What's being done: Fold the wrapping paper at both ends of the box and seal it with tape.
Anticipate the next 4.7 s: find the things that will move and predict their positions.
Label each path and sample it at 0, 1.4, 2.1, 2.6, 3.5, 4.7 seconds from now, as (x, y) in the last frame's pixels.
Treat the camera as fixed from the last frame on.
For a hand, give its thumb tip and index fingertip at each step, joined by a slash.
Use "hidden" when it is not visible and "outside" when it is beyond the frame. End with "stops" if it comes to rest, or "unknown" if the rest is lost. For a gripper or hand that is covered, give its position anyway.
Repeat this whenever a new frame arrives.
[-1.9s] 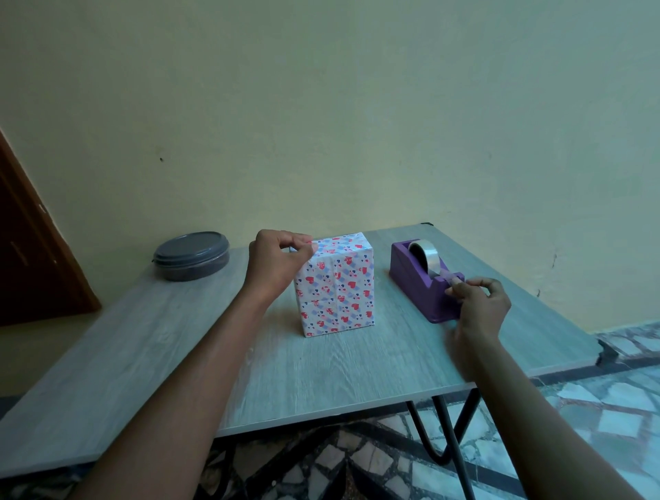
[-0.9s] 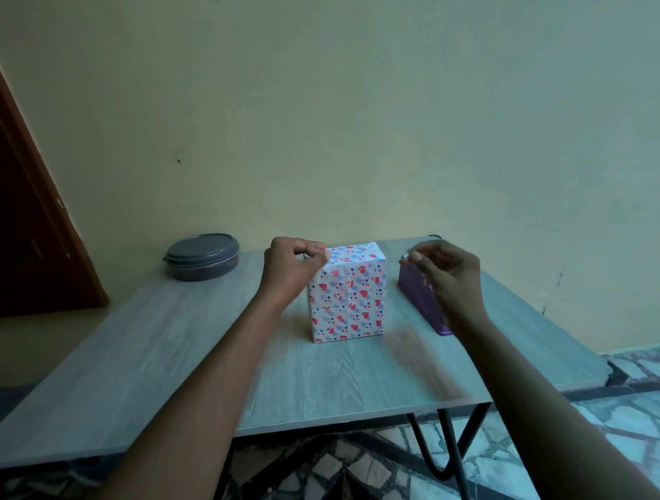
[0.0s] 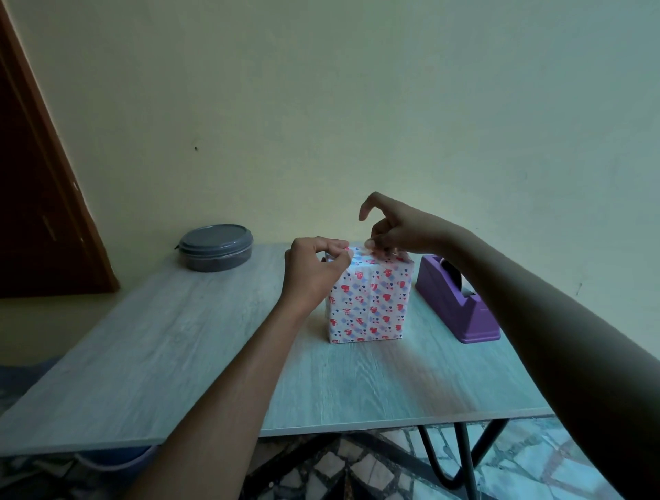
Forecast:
piece of clear tape: hidden hidden hidden hidden (485, 291) (398, 245)
right hand: (376, 244)/(366, 221) (382, 253)/(398, 244) (462, 285)/(479, 305) (465, 290)/(473, 302) (483, 289)/(487, 318) (396, 243)/(403, 200)

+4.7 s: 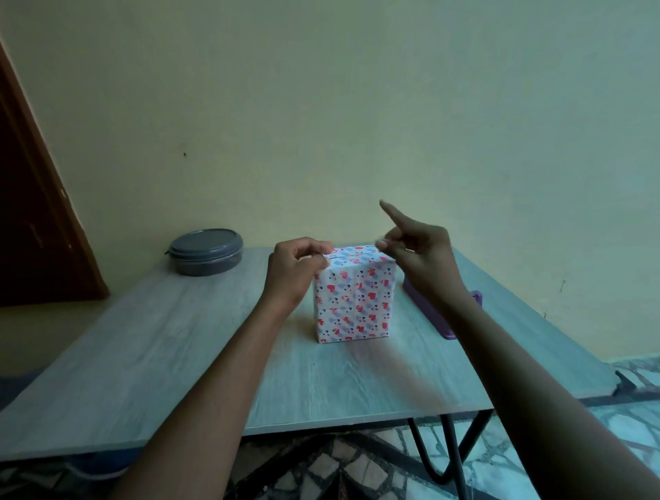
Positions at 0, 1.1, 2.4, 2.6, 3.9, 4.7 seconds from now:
box wrapped in heart-patterned paper: (355, 294) (354, 294) (353, 295) (352, 293) (323, 325) (320, 325)
piece of clear tape: (379, 245) (335, 256) (339, 258) hidden hidden hidden
left hand: (324, 262)/(332, 254) (320, 258)/(321, 265) (318, 256)/(328, 255) (326, 261)/(326, 258) (311, 309)/(310, 293) (386, 305)/(384, 287)
right hand: (378, 244)/(383, 202) (340, 257)/(354, 252) (344, 257)/(365, 247) (367, 233)/(390, 241) (330, 318)/(322, 307) (450, 300)/(455, 291)

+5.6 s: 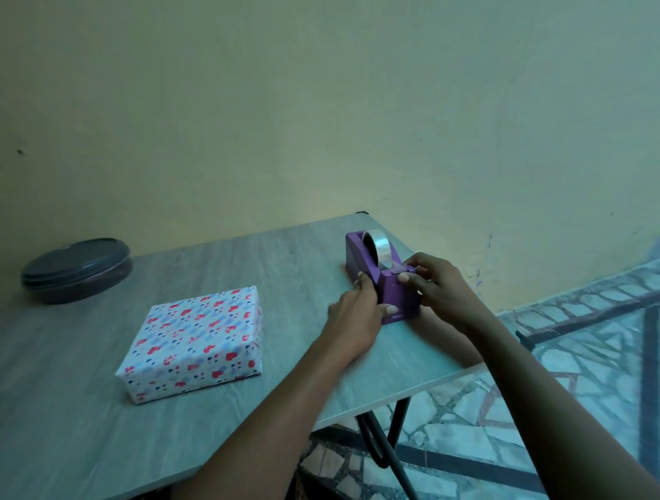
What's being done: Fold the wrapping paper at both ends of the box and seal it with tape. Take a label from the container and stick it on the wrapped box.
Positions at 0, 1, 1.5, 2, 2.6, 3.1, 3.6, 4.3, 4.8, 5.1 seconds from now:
box wrapped in heart-patterned paper: (196, 343) (196, 343) (210, 337) (289, 305) (308, 300) stops
purple tape dispenser: (382, 276) (400, 263) (394, 264) stops
round translucent container: (80, 283) (80, 283) (80, 283) (80, 283) (80, 283) (85, 282) (86, 294) (77, 365) (82, 367) (96, 367)
round grey lid: (76, 262) (76, 262) (76, 262) (76, 262) (76, 262) (77, 259) (81, 266) (76, 327) (81, 327) (95, 326)
left hand: (391, 303)/(362, 270) (353, 296)/(349, 278) (168, 335)/(139, 330) (257, 299)/(232, 302) (108, 301)/(104, 298) (52, 265)/(44, 261) (48, 278)/(42, 282) (9, 356)/outside outside (14, 355)/(14, 330)
right hand: (398, 273)/(401, 276) (406, 277)/(405, 259) (239, 322)/(246, 315) (310, 299)/(314, 278) (145, 278)/(152, 272) (100, 267)/(105, 254) (96, 256)/(90, 266) (92, 322)/(119, 304) (127, 307)/(147, 320) (157, 331)/(154, 329)

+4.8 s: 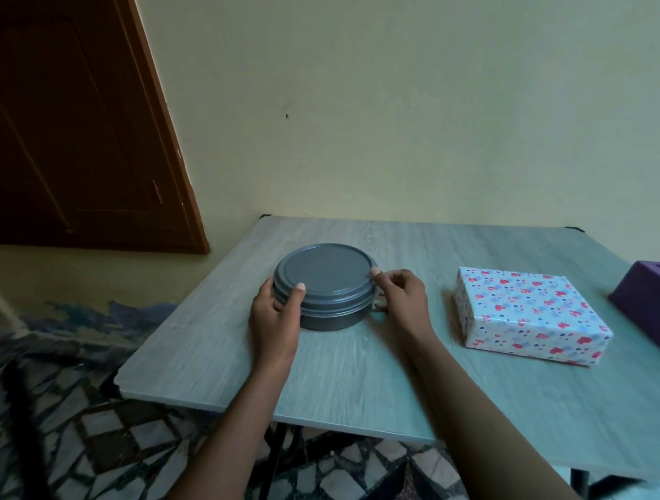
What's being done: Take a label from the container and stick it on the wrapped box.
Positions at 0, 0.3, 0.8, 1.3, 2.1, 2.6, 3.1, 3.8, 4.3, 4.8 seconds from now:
round translucent container: (327, 307) (335, 311) (343, 306) (351, 307) (339, 288) (351, 286) (356, 290) stops
round grey lid: (326, 273) (333, 275) (331, 273) (333, 272) (238, 272) (249, 297) stops
white gift label: hidden hidden hidden hidden (352, 289) (352, 289) (342, 284) (378, 287) (414, 306) (420, 318)
white label backing paper: hidden hidden hidden hidden hidden hidden hidden (367, 286) (382, 303) (369, 314)
left hand: (300, 283)/(287, 272) (307, 284)/(303, 263) (363, 304)/(333, 293) (367, 285)/(335, 278) (201, 272)/(197, 275) (217, 317)/(209, 321) (326, 278)/(326, 270) (366, 284)/(368, 278) (365, 305)/(373, 297) (336, 328)/(362, 312)
right hand: (374, 269)/(379, 285) (383, 297)/(379, 295) (382, 297)/(381, 295) (387, 302)/(387, 297) (374, 286)/(377, 281) (388, 286)/(393, 269) (352, 290)/(357, 284) (384, 284)/(383, 287) (429, 295)/(426, 297) (430, 301)/(428, 282)

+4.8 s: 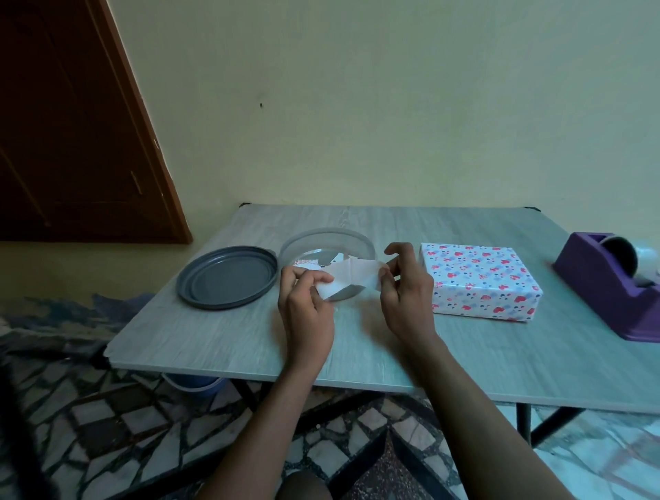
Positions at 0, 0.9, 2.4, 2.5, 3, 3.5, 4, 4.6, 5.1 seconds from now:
white gift label: (364, 273) (405, 282) (400, 293) (402, 294) (405, 295) (429, 284) (467, 248) (458, 254) (456, 254)
white label backing paper: (333, 281) (346, 299) hidden hidden hidden (352, 311) stops
left hand: (306, 297)/(328, 281) (324, 305)/(332, 282) (374, 275)/(369, 281) (384, 275)/(378, 262) (407, 269)/(405, 247) (410, 251)/(414, 254) (438, 240)/(425, 237) (429, 249)/(412, 235) (432, 249)/(416, 236)
right hand: (389, 270)/(386, 253) (429, 288)/(420, 279) (411, 287)/(415, 286) (408, 289)/(413, 286) (408, 292)/(421, 263) (439, 292)/(471, 268) (490, 240)/(499, 238) (480, 256)/(495, 257) (477, 257)/(496, 259)

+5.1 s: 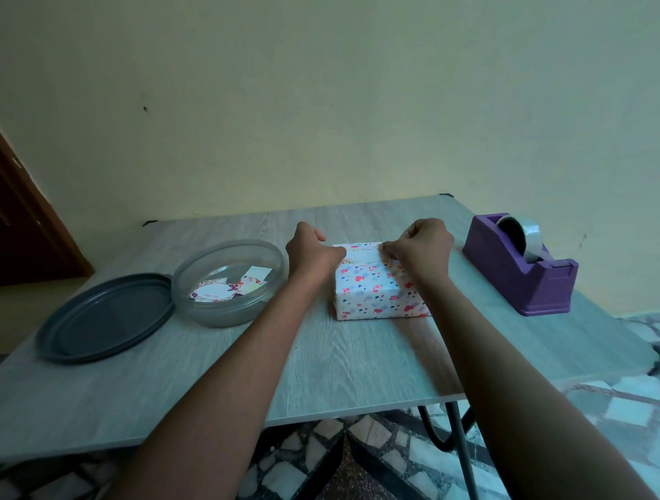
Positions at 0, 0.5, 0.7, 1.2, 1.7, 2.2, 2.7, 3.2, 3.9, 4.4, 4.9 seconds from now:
round grey lid: (106, 318) (106, 318) (106, 318) (106, 318) (106, 318) (106, 318) (106, 318) (106, 318) (127, 222) (233, 248) (237, 262)
left hand: (341, 251)/(322, 239) (336, 254)/(333, 246) (341, 253)/(351, 253) (337, 261)/(345, 262) (347, 267)/(347, 254) (355, 265)/(347, 249) (322, 259)/(320, 249) (150, 335)/(153, 315) (36, 221)/(47, 222) (178, 237)/(174, 241) (192, 266)/(180, 264)
right hand: (386, 254)/(405, 253) (397, 251)/(399, 243) (393, 250)/(381, 242) (393, 260)/(400, 270) (387, 268)/(392, 278) (381, 266)/(380, 247) (371, 263)/(375, 253) (255, 311)/(251, 290) (238, 288)/(236, 274) (266, 236)/(282, 264) (264, 247)/(279, 264)

